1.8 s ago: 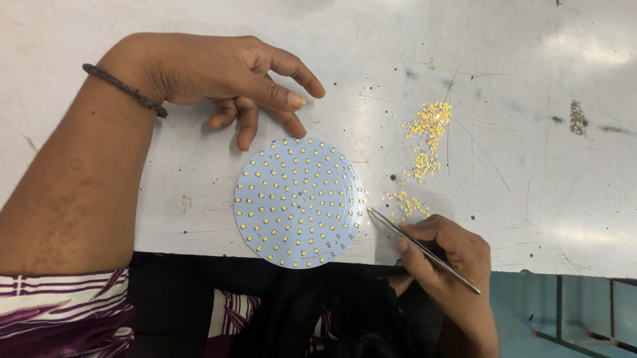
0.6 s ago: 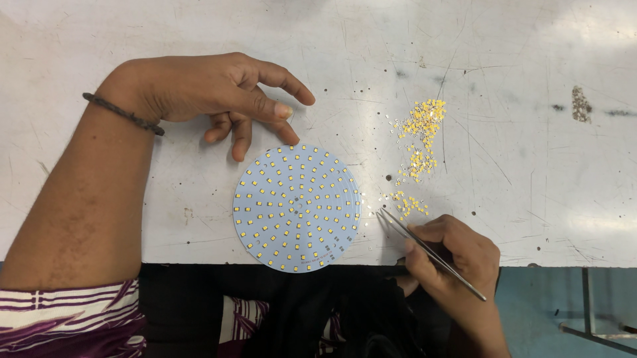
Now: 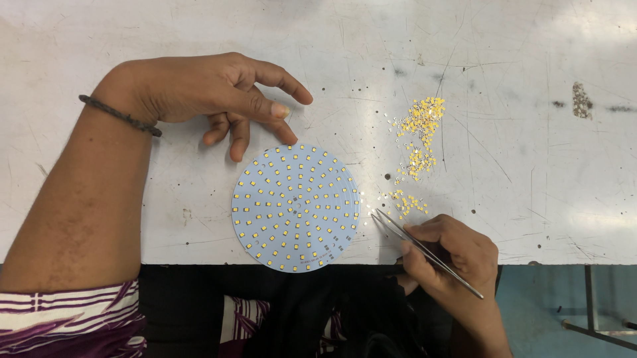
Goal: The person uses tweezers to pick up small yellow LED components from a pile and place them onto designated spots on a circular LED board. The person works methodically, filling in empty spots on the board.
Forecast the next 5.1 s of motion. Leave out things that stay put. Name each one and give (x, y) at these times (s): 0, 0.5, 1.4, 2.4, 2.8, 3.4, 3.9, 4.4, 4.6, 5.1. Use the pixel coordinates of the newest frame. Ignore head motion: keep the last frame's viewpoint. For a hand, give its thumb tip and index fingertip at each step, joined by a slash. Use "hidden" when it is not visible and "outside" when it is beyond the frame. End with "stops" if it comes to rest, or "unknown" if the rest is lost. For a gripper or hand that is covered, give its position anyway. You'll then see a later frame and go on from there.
metal tweezers: (429, 255) (421, 264) (407, 266) (393, 283) (442, 262) (438, 260) (400, 294) (388, 302) (388, 303) (443, 276)
tiny yellow LED chip: (373, 214) (367, 219) (355, 219) (338, 240) hidden hidden hidden hidden hidden hidden
tiny yellow LED chip: hidden hidden hidden hidden (390, 214) (390, 213) (343, 247) (342, 248) (341, 248) hidden
right hand: (404, 238)/(414, 231) (395, 247)/(405, 242) (384, 249)/(396, 247) (363, 271)/(378, 262) (418, 241)/(427, 239) (416, 241)/(427, 239) (372, 276)/(386, 270) (366, 280)/(379, 278) (368, 279)/(382, 278) (418, 254)/(433, 254)

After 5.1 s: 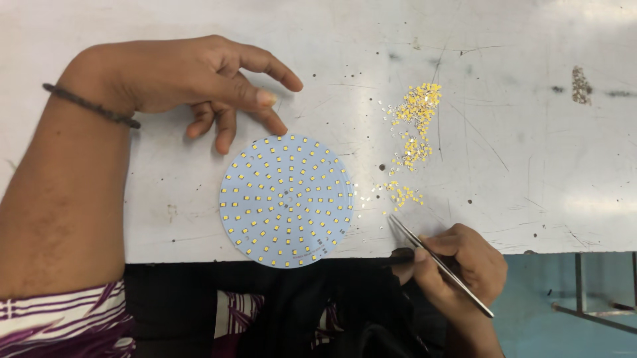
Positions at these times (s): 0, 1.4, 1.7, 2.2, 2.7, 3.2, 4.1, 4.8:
metal tweezers: (442, 266) (428, 266) (427, 265) (402, 277) (402, 275) (440, 261) (438, 260) (362, 300)
tiny yellow LED chip: (385, 213) (385, 213) (385, 213) (341, 234) (337, 233) hidden hidden hidden
tiny yellow LED chip: hidden hidden hidden hidden hidden (390, 209) (389, 210) (319, 243)
right hand: (416, 244)/(432, 244) (401, 247)/(417, 243) (401, 246)/(419, 243) (373, 262)/(386, 256) (379, 259)/(392, 253) (411, 242)/(430, 241) (414, 240)/(428, 239) (342, 275)/(355, 277)

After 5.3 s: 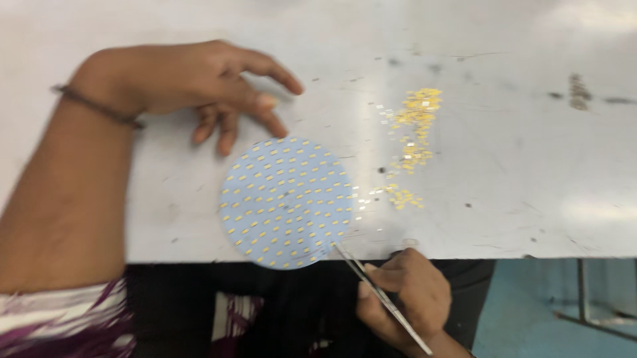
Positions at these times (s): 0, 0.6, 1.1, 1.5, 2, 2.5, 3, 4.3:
metal tweezers: (383, 299) (472, 259) (474, 259) (471, 259) (399, 301) (375, 303) (393, 295) (499, 225)
tiny yellow LED chip: hidden (424, 202) (424, 202) (424, 202) (355, 248) (334, 249) hidden hidden
left hand: (269, 111)/(295, 88) (275, 107)/(289, 92) (271, 108)/(281, 95) (270, 109)/(281, 94) (273, 109)/(294, 89) (282, 106)/(297, 84) (272, 99)/(293, 72) (254, 280)/(265, 260)
right hand: (365, 272)/(381, 272) (449, 238)/(465, 238) (452, 237)/(467, 237) (448, 235)/(465, 238) (384, 279)/(394, 278) (355, 281)/(367, 280) (381, 284)/(390, 278) (467, 206)/(469, 204)

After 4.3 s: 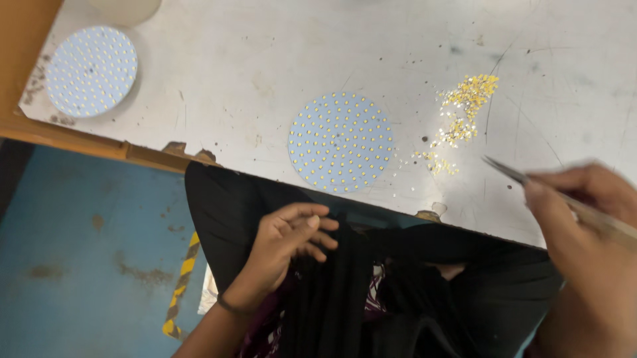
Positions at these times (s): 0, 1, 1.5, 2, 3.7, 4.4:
metal tweezers: (567, 202) (463, 200) (425, 161) (504, 40) hidden hidden
round pale blue LED board: (340, 142) (340, 142) (316, 130) (329, 80) (329, 80) (270, 179)
left hand: (315, 219)/(326, 210) (289, 210)/(299, 198) (290, 219)/(300, 207) (321, 208)/(329, 198) (222, 115)/(183, 93) (242, 215)/(259, 194)
right hand: (528, 180)/(532, 180) (437, 190)/(445, 187) (403, 160)/(409, 151) (480, 49)/(484, 44) (317, 3)/(318, 11) (255, 114)/(254, 109)

